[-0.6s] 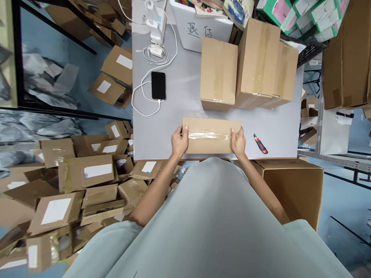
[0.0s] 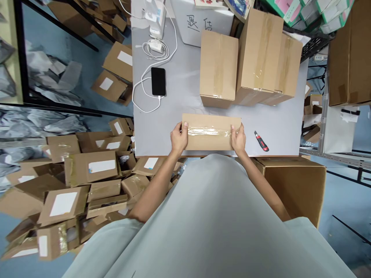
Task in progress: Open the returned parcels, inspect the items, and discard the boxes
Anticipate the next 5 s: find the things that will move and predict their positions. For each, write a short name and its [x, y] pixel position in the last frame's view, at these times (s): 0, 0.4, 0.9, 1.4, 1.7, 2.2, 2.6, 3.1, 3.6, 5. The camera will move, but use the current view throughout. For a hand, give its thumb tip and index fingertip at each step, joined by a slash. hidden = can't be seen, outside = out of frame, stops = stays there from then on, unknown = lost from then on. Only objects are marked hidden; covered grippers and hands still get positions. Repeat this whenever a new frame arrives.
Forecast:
left hand: [186, 122]/[188, 126] [192, 125]/[187, 123] [192, 126]/[186, 122] [192, 125]/[187, 123] [177, 122]/[183, 125] [175, 139]/[187, 137] [183, 137]/[188, 135] [179, 144]/[188, 144] [171, 145]/[185, 140] [177, 139]/[186, 138]
right hand: [233, 126]/[238, 121] [233, 126]/[239, 121] [233, 126]/[238, 121] [232, 126]/[237, 121] [241, 126]/[239, 123] [247, 138]/[235, 136] [245, 135]/[236, 133] [243, 140]/[236, 141] [252, 142]/[240, 142] [238, 144]/[235, 142]

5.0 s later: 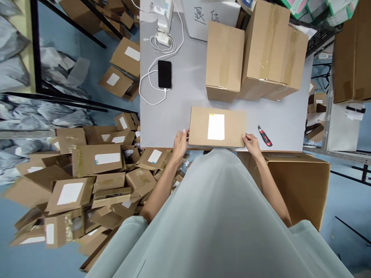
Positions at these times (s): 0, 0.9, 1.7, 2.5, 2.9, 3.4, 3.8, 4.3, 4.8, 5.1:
long taped cardboard parcel with white label: [217, 127] [218, 125] [224, 131] [224, 129] [221, 129] [238, 128] [216, 128] [212, 132] [215, 126] [215, 125]
left hand: [182, 129]/[190, 129] [181, 132]/[192, 133] [184, 127]/[191, 130] [211, 127]/[209, 126] [195, 122]/[199, 125] [210, 117]/[213, 124] [191, 122]/[187, 120] [177, 110]/[192, 119] [182, 120]/[191, 122] [171, 121]/[185, 122]
right hand: [242, 135]/[239, 134] [243, 140]/[242, 137] [251, 132]/[250, 131] unknown

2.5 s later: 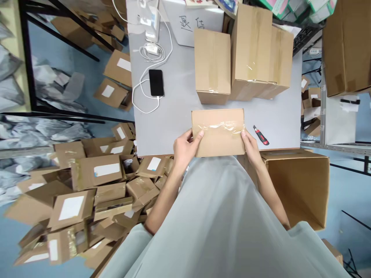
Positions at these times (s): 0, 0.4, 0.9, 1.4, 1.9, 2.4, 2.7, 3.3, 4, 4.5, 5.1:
long taped cardboard parcel with white label: [219, 132] [215, 132] [233, 129] [211, 132] [207, 135] [210, 129] [209, 129] [214, 131] [211, 135] [205, 135] [205, 135]
medium taped cardboard box: [213, 66] [213, 66] [213, 66] [213, 66] [213, 66] [213, 66] [213, 66] [213, 66] [213, 66] [213, 66] [239, 77]
tall taped cardboard box: [252, 49] [252, 49] [252, 49] [252, 49] [252, 49] [252, 49] [252, 49] [252, 49] [252, 49] [256, 53] [279, 67]
taped cardboard box: [281, 61] [281, 61] [281, 61] [281, 61] [281, 61] [281, 61] [281, 61] [281, 61] [281, 61] [288, 57] [312, 68]
left hand: [203, 132]/[201, 130] [187, 128]/[193, 130] [203, 121]/[208, 127] [184, 127]/[181, 126] [169, 117]/[186, 125] [175, 126]/[185, 127] [164, 129]/[179, 128] [193, 140]/[190, 132] [192, 125]/[176, 112] [209, 85]/[203, 81] [241, 94]/[231, 88]

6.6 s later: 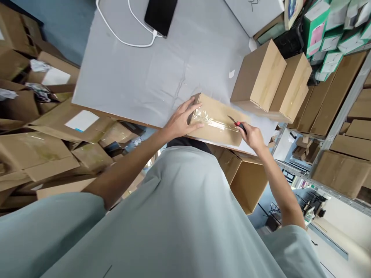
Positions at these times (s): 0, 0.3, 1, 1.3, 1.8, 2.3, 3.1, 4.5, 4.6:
long taped cardboard parcel with white label: [216, 122] [217, 121] [217, 120] [218, 119] [216, 121] [215, 124] [214, 119] [237, 132] [238, 132]
red and black utility knife: [239, 126] [211, 122] [204, 118] [208, 119] [230, 127] [253, 139] [258, 141] [238, 144] [236, 143]
left hand: [204, 126]/[202, 103] [204, 126]/[202, 104] [204, 126]/[202, 104] [204, 126]/[201, 104] [203, 125]/[199, 103] [204, 124]/[202, 104] [186, 115]/[172, 94] [221, 131]/[233, 103] [220, 131]/[233, 102]
right hand: [237, 127]/[238, 126] [212, 126]/[215, 125] [207, 123]/[214, 122] [211, 121]/[214, 122] [236, 130]/[234, 130] [251, 142]/[253, 141] [248, 135]/[245, 141] [231, 150]/[232, 137] [230, 150]/[231, 136]

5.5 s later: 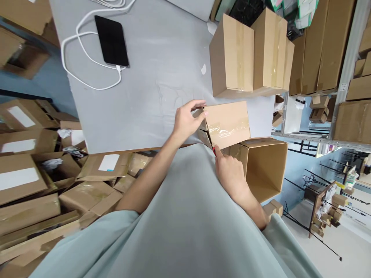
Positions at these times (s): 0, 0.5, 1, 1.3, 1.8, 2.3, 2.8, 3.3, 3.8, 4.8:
long taped cardboard parcel with white label: [225, 125] [224, 123] [228, 120] [228, 120] [228, 120] [228, 120] [228, 120] [219, 121] [218, 122] [210, 122]
red and black utility knife: [213, 147] [261, 136] [270, 134] [271, 130] [273, 127] [278, 127] [268, 132] [249, 131] [246, 129] [247, 127]
left hand: [206, 114]/[208, 105] [207, 106]/[205, 99] [242, 118]/[240, 109] [268, 130]/[261, 130] [268, 127]/[260, 129] [263, 127]/[260, 132] [248, 110]/[248, 104] [242, 109]/[241, 105] [243, 110]/[242, 106] [214, 121]/[199, 101]
right hand: [221, 159]/[215, 146] [259, 140]/[259, 132] [276, 129]/[263, 126] [277, 128]/[266, 120] [279, 126]/[267, 119] [284, 126]/[273, 119] [269, 132]/[268, 121] [250, 136]/[248, 124] [246, 138]/[246, 124] [245, 126]/[243, 129]

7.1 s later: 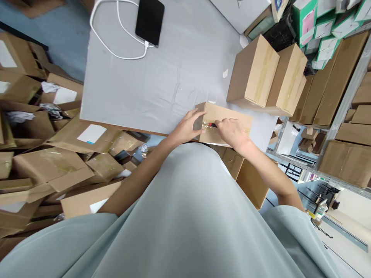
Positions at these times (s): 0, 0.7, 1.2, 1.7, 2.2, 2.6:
long taped cardboard parcel with white label: [224, 125] [225, 127] [212, 128] [221, 125] [235, 135] [240, 136]
red and black utility knife: [213, 125] [256, 134] [251, 138] [251, 136] [258, 138] [254, 145]
left hand: [206, 131]/[206, 112] [207, 131]/[202, 112] [196, 127]/[186, 108] [189, 124]/[184, 107] [215, 120]/[214, 111] [225, 127]/[226, 117]
right hand: [222, 126]/[220, 128] [253, 136]/[254, 136] [250, 134]/[245, 136] [252, 134]/[244, 132] [257, 138]/[255, 132] [251, 146]/[251, 138]

